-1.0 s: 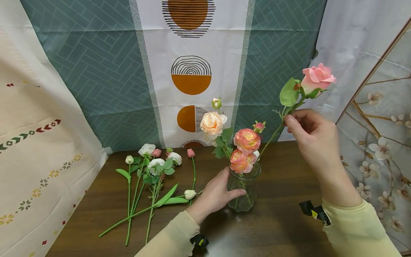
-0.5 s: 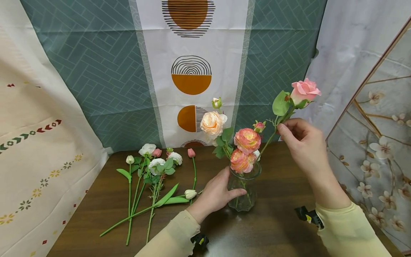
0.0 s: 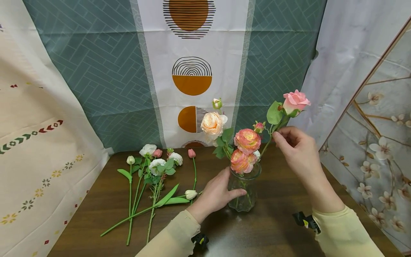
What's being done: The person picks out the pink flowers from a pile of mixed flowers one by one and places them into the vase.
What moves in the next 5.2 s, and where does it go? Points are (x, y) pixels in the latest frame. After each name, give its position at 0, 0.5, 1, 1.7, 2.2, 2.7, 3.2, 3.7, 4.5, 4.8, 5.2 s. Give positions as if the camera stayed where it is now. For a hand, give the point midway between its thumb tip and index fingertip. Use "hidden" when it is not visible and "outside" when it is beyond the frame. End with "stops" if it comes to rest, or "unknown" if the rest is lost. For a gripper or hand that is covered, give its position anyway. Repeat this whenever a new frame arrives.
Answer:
pink rose with leafy stem: (285, 119) (279, 124) (273, 132) (268, 138) (266, 140) (267, 140) (267, 140) (269, 141) (269, 141) (267, 138) (267, 138)
right hand: (273, 136) (268, 140) (263, 148) (259, 156) (258, 159) (258, 159) (258, 159) (260, 159) (262, 161) (265, 163) (263, 166)

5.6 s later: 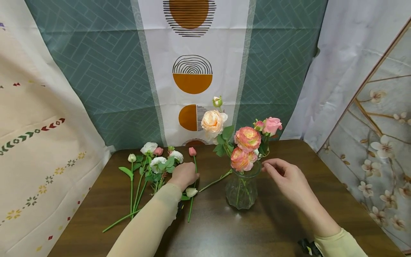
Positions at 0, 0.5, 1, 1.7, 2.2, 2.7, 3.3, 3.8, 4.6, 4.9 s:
pink tulip with bare stem: (196, 173) (197, 173) (197, 174) (199, 170) (200, 164) (198, 158) (199, 157) (195, 161) hidden hidden
left hand: (194, 177) (193, 176) (194, 178) (193, 172) (192, 167) (194, 158) (195, 156) (195, 157) (205, 167) (214, 171)
right hand: (262, 166) (261, 167) (261, 168) (260, 169) (260, 168) (260, 168) (261, 168) (262, 168) (260, 164) (247, 162)

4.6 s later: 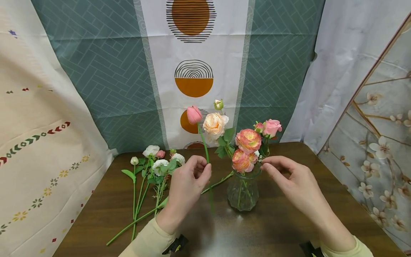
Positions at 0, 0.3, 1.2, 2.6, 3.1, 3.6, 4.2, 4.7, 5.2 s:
pink tulip with bare stem: (209, 161) (217, 166) (229, 169) (242, 144) (242, 142) (242, 139) (244, 134) (244, 129) (243, 140)
left hand: (207, 168) (216, 172) (228, 176) (233, 181) (241, 180) (248, 177) (247, 176) unknown
right hand: (261, 164) (247, 162) (228, 161) (238, 138) (236, 135) (236, 132) (237, 124) (239, 119) (238, 133)

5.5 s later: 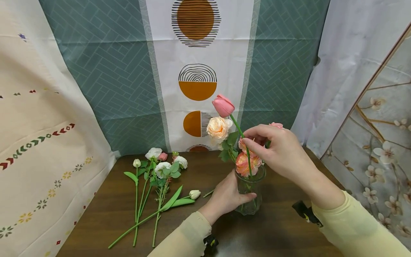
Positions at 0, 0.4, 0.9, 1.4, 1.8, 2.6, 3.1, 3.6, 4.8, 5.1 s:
pink tulip with bare stem: (247, 147) (245, 149) (244, 154) (243, 155) (241, 157) (238, 161) (237, 163) (237, 164) stops
left hand: (251, 179) (250, 179) (250, 179) (249, 179) (249, 178) (249, 179) (249, 178) (249, 179) (222, 182) (193, 179)
right hand: (242, 142) (240, 146) (240, 151) (241, 157) (240, 159) (238, 161) (239, 164) (238, 167) stops

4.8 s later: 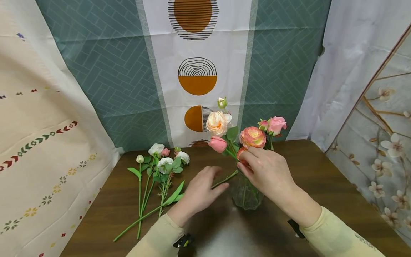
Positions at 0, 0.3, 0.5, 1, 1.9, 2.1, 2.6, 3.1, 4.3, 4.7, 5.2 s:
pink tulip with green leaves: (155, 170) (155, 170) (155, 170) (155, 170) (155, 170) (155, 170) (154, 171) (154, 171) (155, 167) (155, 162) (161, 157)
left hand: (223, 178) (194, 174) (181, 177) (165, 179) (149, 187) (148, 189) (151, 188) (151, 189) (146, 181) (148, 176) (156, 170)
right hand: (238, 165) (239, 165) (239, 165) (241, 165) (259, 170) (265, 173) (265, 177) (257, 174) (251, 176) stops

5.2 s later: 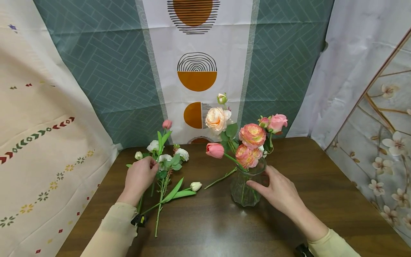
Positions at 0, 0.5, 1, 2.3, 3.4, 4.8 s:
pink tulip with green leaves: (159, 154) (166, 150) (171, 147) (180, 142) (199, 158) (218, 165)
left hand: (154, 167) (163, 164) (169, 163) (180, 166) (199, 185) (214, 192)
right hand: (249, 174) (249, 174) (250, 175) (263, 169) (214, 184) (212, 181)

